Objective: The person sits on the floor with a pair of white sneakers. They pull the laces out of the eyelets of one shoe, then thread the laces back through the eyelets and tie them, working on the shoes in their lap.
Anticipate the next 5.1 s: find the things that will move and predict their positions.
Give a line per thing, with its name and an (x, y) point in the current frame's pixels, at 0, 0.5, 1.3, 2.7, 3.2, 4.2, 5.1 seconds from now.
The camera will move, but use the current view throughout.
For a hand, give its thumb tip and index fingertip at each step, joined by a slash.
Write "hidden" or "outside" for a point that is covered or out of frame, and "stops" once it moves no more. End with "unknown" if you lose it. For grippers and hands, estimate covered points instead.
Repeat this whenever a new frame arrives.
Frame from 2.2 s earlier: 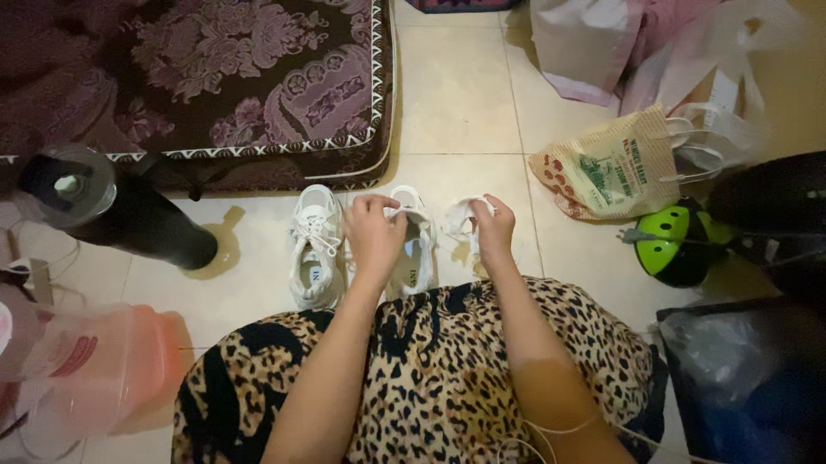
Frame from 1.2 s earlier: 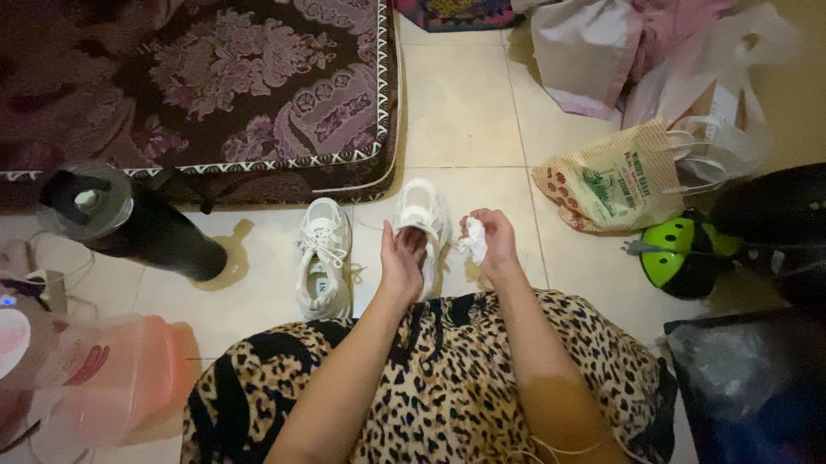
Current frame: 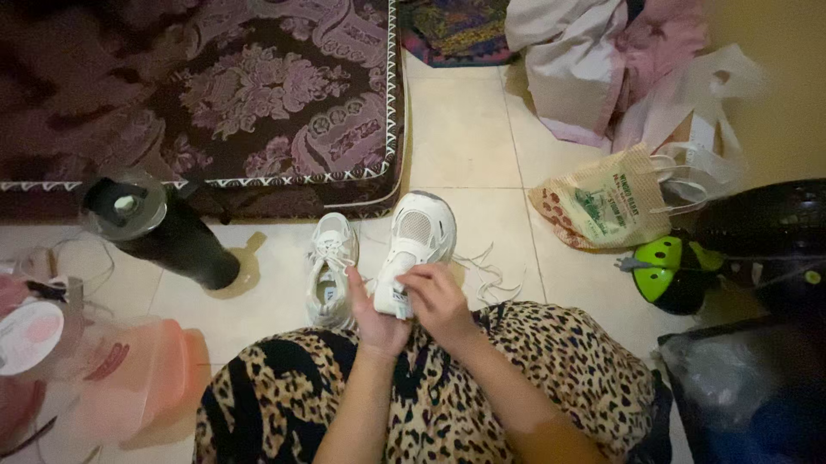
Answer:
white sneaker without laces: (417, 249) (420, 245) (428, 249) (398, 247) (390, 244) (399, 247) (392, 263)
crumpled white wipe: (401, 289) (442, 283) (464, 230) (431, 247) (425, 248) (446, 278) (476, 243)
left hand: (346, 270)/(406, 254) (368, 257)/(417, 245) (376, 253)/(424, 241) (384, 249)/(408, 244) (381, 252)/(398, 245) (364, 247)/(402, 238) (439, 282)/(434, 270)
right hand: (412, 290)/(405, 278) (445, 282)/(441, 263) (457, 227)/(461, 216) (435, 245)/(440, 237) (416, 249)/(426, 236) (448, 281)/(452, 265) (471, 250)/(474, 232)

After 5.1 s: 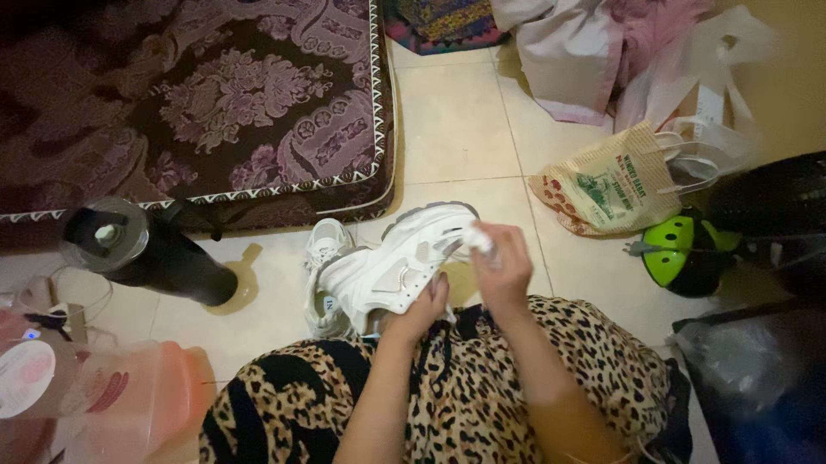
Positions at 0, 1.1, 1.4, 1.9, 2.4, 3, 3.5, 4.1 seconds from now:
white sneaker without laces: (394, 264) (420, 272) (416, 273) (413, 275) (417, 273) (418, 280) (414, 276) (415, 273)
crumpled white wipe: (476, 240) (400, 283) (493, 229) hidden hidden hidden (491, 238) (450, 263)
left hand: (443, 280)/(437, 268) (467, 289)/(463, 273) (465, 294)/(463, 280) (449, 275)/(441, 263) (450, 276)/(439, 258) (444, 280)/(436, 268) (455, 287)/(452, 270) (462, 289)/(449, 271)
right hand: (472, 247)/(474, 228) (416, 292)/(401, 274) (495, 238)/(492, 220) (434, 278)/(421, 262) (407, 294)/(395, 280) (427, 272)/(419, 257) (494, 245)/(488, 229) (465, 258)/(452, 242)

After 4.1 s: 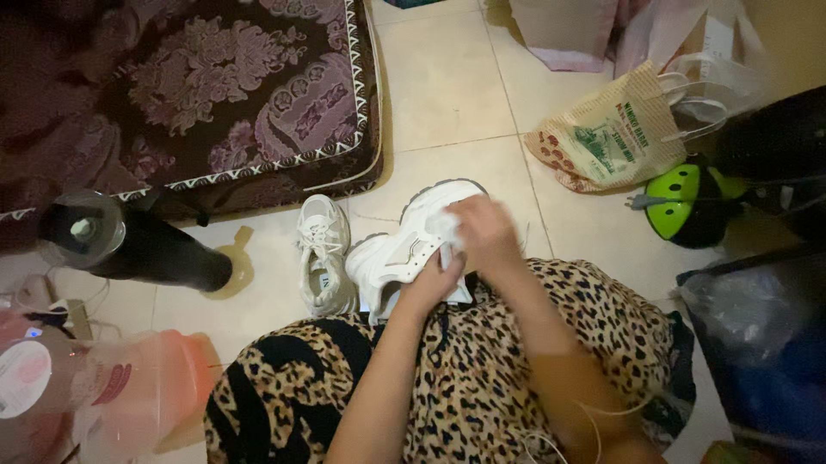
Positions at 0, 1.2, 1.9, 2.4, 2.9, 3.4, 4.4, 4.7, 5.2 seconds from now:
white sneaker without laces: (413, 245) (405, 223) (348, 226) (375, 220) (366, 222) (364, 229) (435, 204) (440, 213) (433, 225)
crumpled white wipe: (445, 232) (397, 271) (405, 257) (407, 256) (413, 222) (420, 229) (417, 213) (408, 230) (452, 206)
left hand: (461, 257)/(447, 240) (328, 237)/(394, 209) (290, 269)/(329, 212) (317, 242)/(373, 202) (306, 246)/(354, 201) (310, 245)/(365, 204) (440, 254)/(406, 207) (409, 237)/(410, 210) (409, 240)/(414, 206)
right hand: (460, 226)/(447, 210) (395, 283)/(386, 265) (399, 284)/(407, 242) (412, 241)/(408, 205) (413, 263)/(398, 214) (419, 264)/(423, 226) (426, 223)/(425, 212) (412, 246)/(414, 240) (452, 209)/(451, 195)

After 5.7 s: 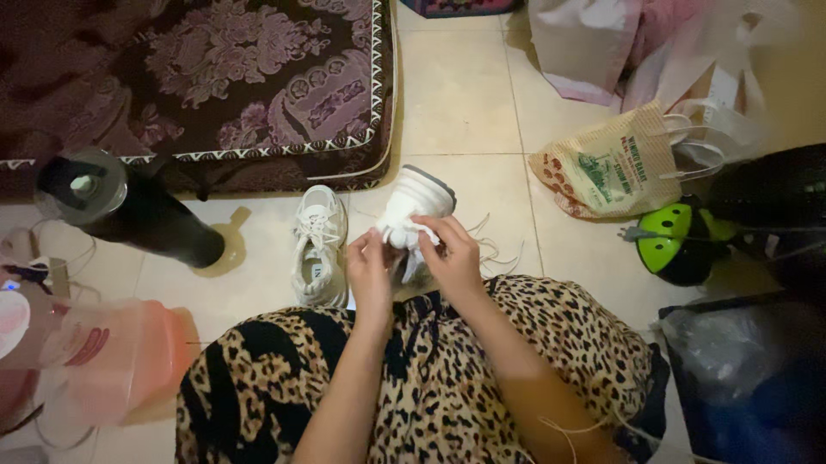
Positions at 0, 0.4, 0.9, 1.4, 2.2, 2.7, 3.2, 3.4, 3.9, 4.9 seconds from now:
white sneaker without laces: (414, 215) (416, 210) (429, 215) (438, 213) (445, 209) (440, 207) (447, 213) (453, 210) (454, 230) (423, 272)
crumpled white wipe: (413, 232) (417, 237) (484, 211) (454, 227) (466, 226) (492, 219) (487, 220) (453, 232) (452, 231) (436, 242)
left hand: (370, 237)/(379, 237) (380, 217)/(400, 210) (398, 222)/(414, 216) (405, 213)/(424, 219) (416, 220)/(429, 209) (374, 207)/(429, 196) (377, 210)/(439, 205) (384, 212)/(443, 209) (404, 220)/(445, 218) (369, 222)/(400, 240)
right hand: (421, 235)/(415, 220) (425, 244)/(421, 228) (471, 215)/(488, 197) (466, 237)/(450, 212) (460, 227)/(462, 207) (484, 217)/(490, 199) (475, 220)/(483, 207) (452, 236)/(454, 218) (458, 244)/(459, 220) (429, 251)/(432, 232)

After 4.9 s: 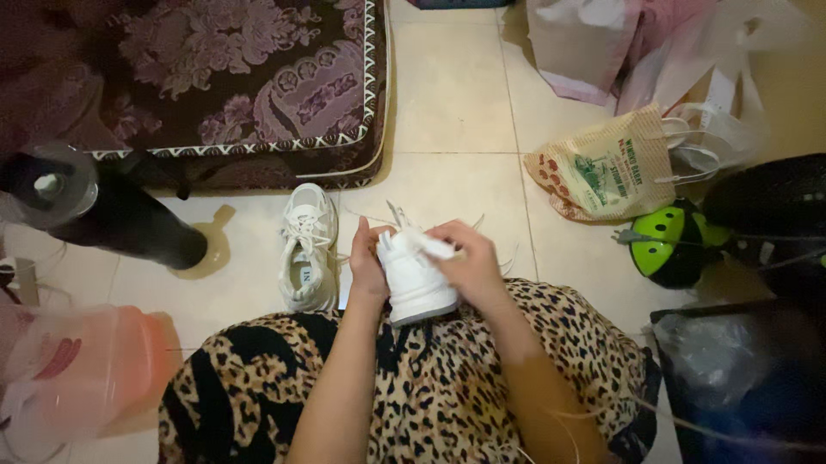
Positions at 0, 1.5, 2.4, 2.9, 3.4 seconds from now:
white sneaker without laces: (416, 273) (405, 264) (404, 266) (402, 243) (432, 219)
crumpled white wipe: (430, 245) (446, 229) (446, 253) (473, 212) (466, 221)
left hand: (360, 221)/(392, 241) (343, 215)/(374, 228) (342, 213)/(365, 228) (344, 213)/(365, 206) (388, 226)/(411, 216)
right hand: (423, 254)/(426, 235) (444, 231)/(446, 222) (442, 262)/(435, 252) (475, 209)/(475, 206) (455, 221)/(471, 204)

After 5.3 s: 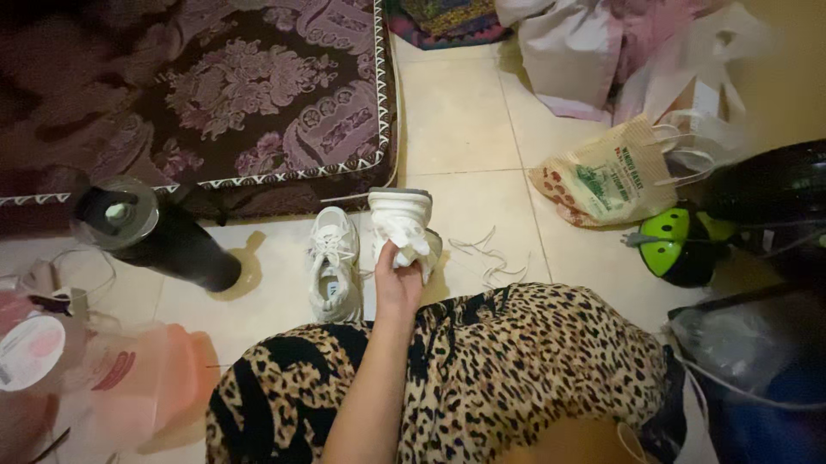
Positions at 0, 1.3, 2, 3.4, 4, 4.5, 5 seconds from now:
white sneaker without laces: (401, 226) (405, 227) (370, 234) (367, 241) (369, 237) (384, 230) (396, 223)
crumpled white wipe: (408, 242) (397, 260) (402, 254) (434, 255) (437, 253) (425, 235) (424, 235)
left hand: (390, 240)/(398, 227) (380, 252)/(397, 232) (344, 253)/(360, 231) (331, 255)/(344, 232) (338, 252)/(352, 231) (359, 245)/(379, 225) (377, 242)/(396, 225)

